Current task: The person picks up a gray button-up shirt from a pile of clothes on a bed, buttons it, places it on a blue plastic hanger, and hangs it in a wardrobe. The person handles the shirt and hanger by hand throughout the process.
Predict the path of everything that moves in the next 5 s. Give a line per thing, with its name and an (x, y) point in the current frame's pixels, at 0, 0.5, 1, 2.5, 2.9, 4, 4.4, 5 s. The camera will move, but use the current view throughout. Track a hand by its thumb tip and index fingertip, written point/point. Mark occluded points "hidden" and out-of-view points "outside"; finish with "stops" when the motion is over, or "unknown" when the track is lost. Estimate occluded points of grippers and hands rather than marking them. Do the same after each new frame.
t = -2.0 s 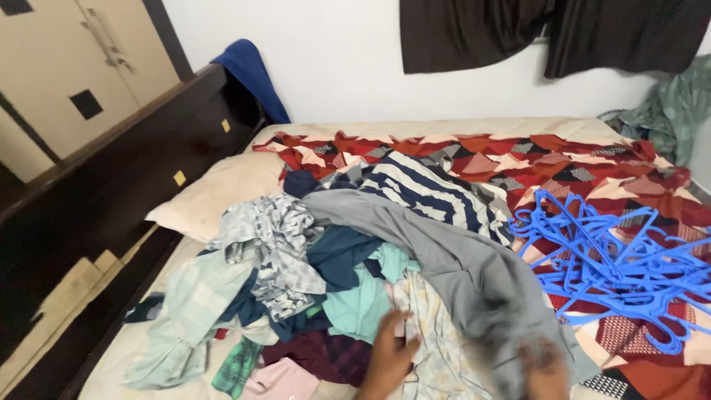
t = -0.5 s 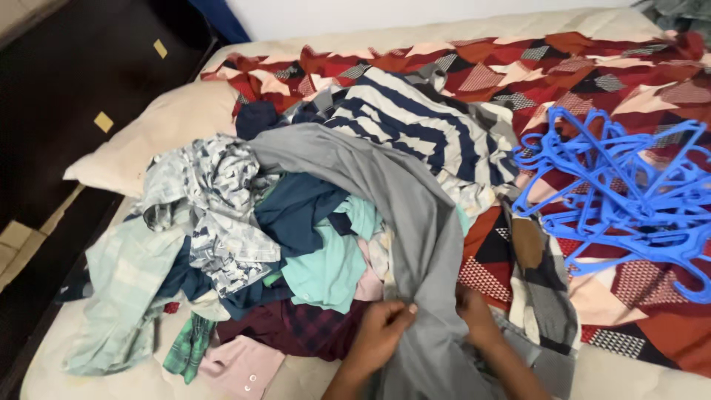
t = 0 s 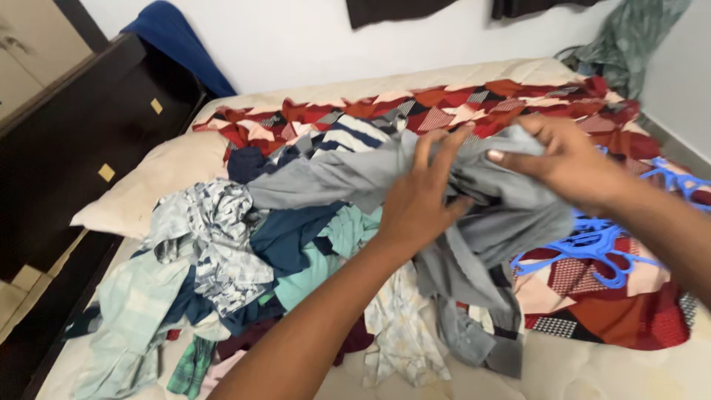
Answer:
gray button-up shirt: (467, 211) (494, 224) (529, 258) (592, 310) (710, 247) (435, 274) (449, 277) (444, 274)
left hand: (461, 206)/(459, 143) (368, 216)/(373, 188) (522, 198)/(518, 147) unknown
right hand: (495, 168)/(497, 166) outside (579, 133)/(543, 107) (634, 152)/(618, 125) (559, 119)/(553, 91) (525, 314)/(531, 310) (552, 225)/(567, 208) (612, 191)/(640, 198)

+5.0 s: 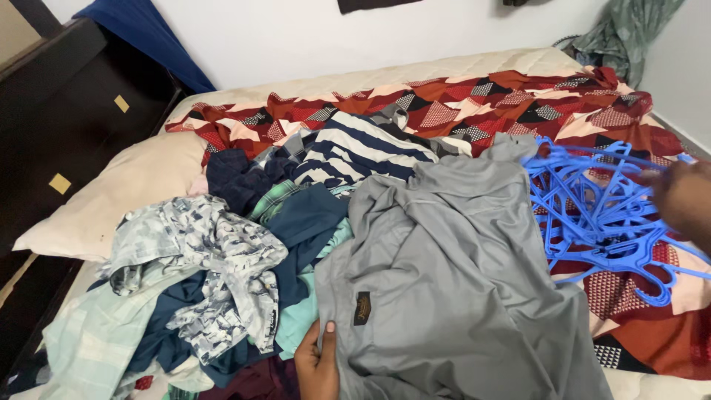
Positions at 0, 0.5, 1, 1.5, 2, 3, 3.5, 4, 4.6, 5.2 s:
gray button-up shirt: (450, 283) (457, 285) (463, 280) (461, 279) (467, 281) (473, 287) (466, 280) (448, 281) (462, 284) (474, 285)
blue plastic hanger: (600, 164) (616, 174) (493, 296) (466, 296) (392, 290) (371, 280) (371, 296) (372, 313) (414, 307) (412, 286)
left hand: (332, 326)/(333, 312) (350, 326)/(350, 317) (356, 314)/(348, 290) (331, 237)/(333, 198) (350, 292)/(307, 258) (406, 383)/(403, 381) (357, 305)/(348, 295) (314, 207)/(306, 204) (374, 264)/(381, 254) (372, 324)/(368, 297)
right hand: (629, 187)/(658, 193) (657, 252)/(624, 282) (594, 345)/(575, 353) (556, 348)/(549, 350) (430, 351)/(430, 353) (403, 397)/(392, 364) (397, 395)/(399, 370) outside/(394, 387) (405, 364)/(407, 352) (399, 350)/(409, 311)

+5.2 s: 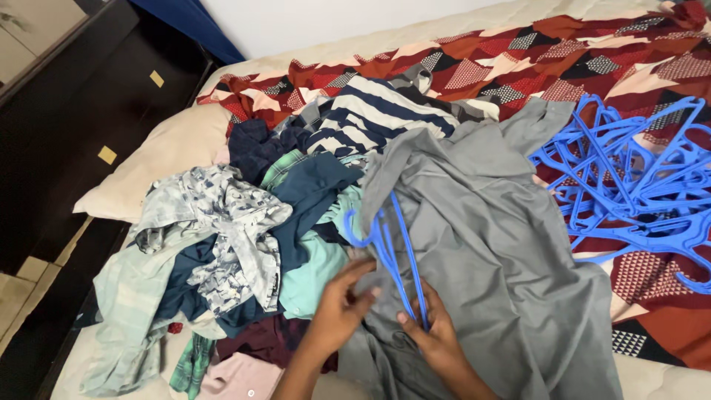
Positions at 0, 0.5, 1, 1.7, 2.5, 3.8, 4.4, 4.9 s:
gray button-up shirt: (483, 256) (483, 258) (488, 265) (484, 266) (490, 262) (489, 266) (470, 270) (485, 259)
blue plastic hanger: (391, 250) (372, 264) (366, 250) (314, 271) stops
left hand: (369, 288)/(367, 262) (357, 331)/(337, 310) (388, 339)/(399, 316) (387, 309)/(379, 276) (399, 274)/(388, 246) (391, 252)/(400, 237) (357, 254)/(364, 246) (360, 290)/(352, 263)
right hand: (400, 315)/(415, 279) (405, 307)/(395, 298) (400, 321)/(395, 307) (496, 362)/(495, 325) (539, 260)/(555, 234) (433, 271)/(430, 248) (493, 265)/(495, 255) (584, 270)/(578, 254)

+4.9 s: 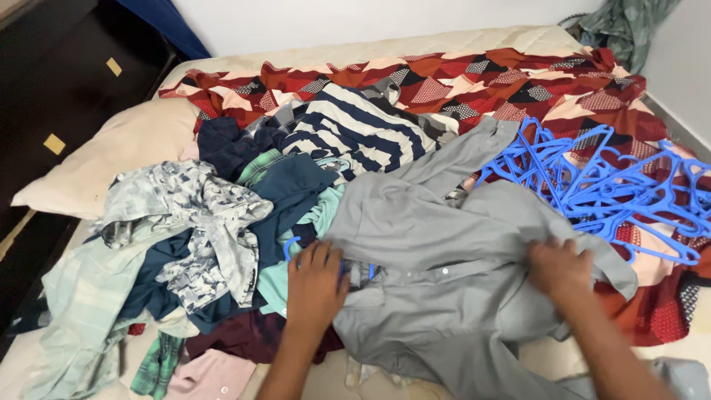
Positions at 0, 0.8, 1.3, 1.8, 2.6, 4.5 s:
gray button-up shirt: (455, 256) (450, 242) (459, 245) (454, 247) (451, 252) (464, 272)
blue plastic hanger: (353, 270) (353, 270) (359, 269) (354, 272) (307, 259) (307, 259)
left hand: (349, 282)/(341, 256) (324, 274)/(325, 282) (356, 296)/(350, 274) (349, 303)/(352, 285) (306, 273)/(288, 261) (344, 275)/(341, 271)
right hand: (539, 264)/(534, 251) (433, 295)/(424, 280) (402, 302)/(402, 268) (375, 311)/(376, 277) (378, 307)/(383, 298) (588, 243)/(591, 228)

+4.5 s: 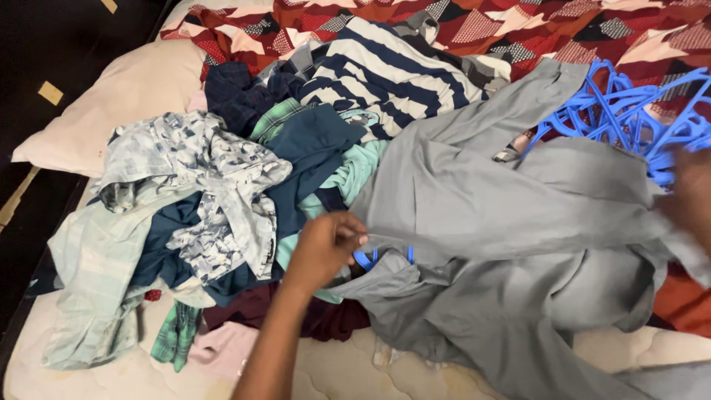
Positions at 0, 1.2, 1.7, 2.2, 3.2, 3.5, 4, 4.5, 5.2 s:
gray button-up shirt: (505, 239) (500, 221) stops
left hand: (364, 240)/(361, 234) (409, 272)/(409, 242) (368, 272)/(356, 255) (386, 224)/(384, 216) (411, 241)/(399, 220) (385, 234)/(392, 234) (373, 260)/(380, 228) (378, 241)/(378, 237) (397, 254)/(407, 222)
right hand: (664, 206)/(669, 189) (426, 272)/(426, 264) (429, 264)/(430, 255) (416, 263)/(415, 253) (413, 259)/(414, 250) (414, 261)/(413, 254) (419, 257)/(419, 252) (415, 261)/(420, 263) (417, 252)/(419, 252)

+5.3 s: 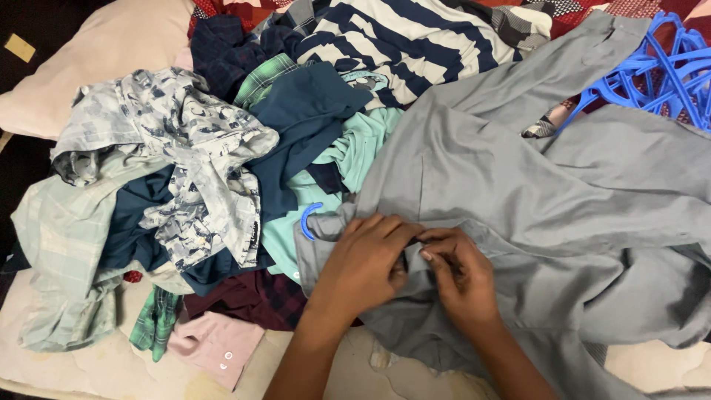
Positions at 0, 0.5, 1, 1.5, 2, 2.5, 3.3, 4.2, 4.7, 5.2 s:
left hand: (396, 267)/(416, 231) (382, 219)/(381, 228) (407, 238)/(403, 232) (412, 242)/(413, 240) (398, 239)/(413, 234) (414, 246)/(416, 241) (417, 265)/(425, 247) (391, 262)/(374, 240) (342, 252)/(348, 222) (374, 256)/(346, 204)
right hand: (427, 254)/(427, 251) (420, 262)/(419, 256) (421, 261)/(420, 251) (422, 254)/(423, 244) (424, 253)/(421, 240) (422, 253)/(425, 233) (436, 254)/(437, 250) (439, 247)/(451, 235) (438, 254)/(448, 218) (443, 255)/(451, 216)

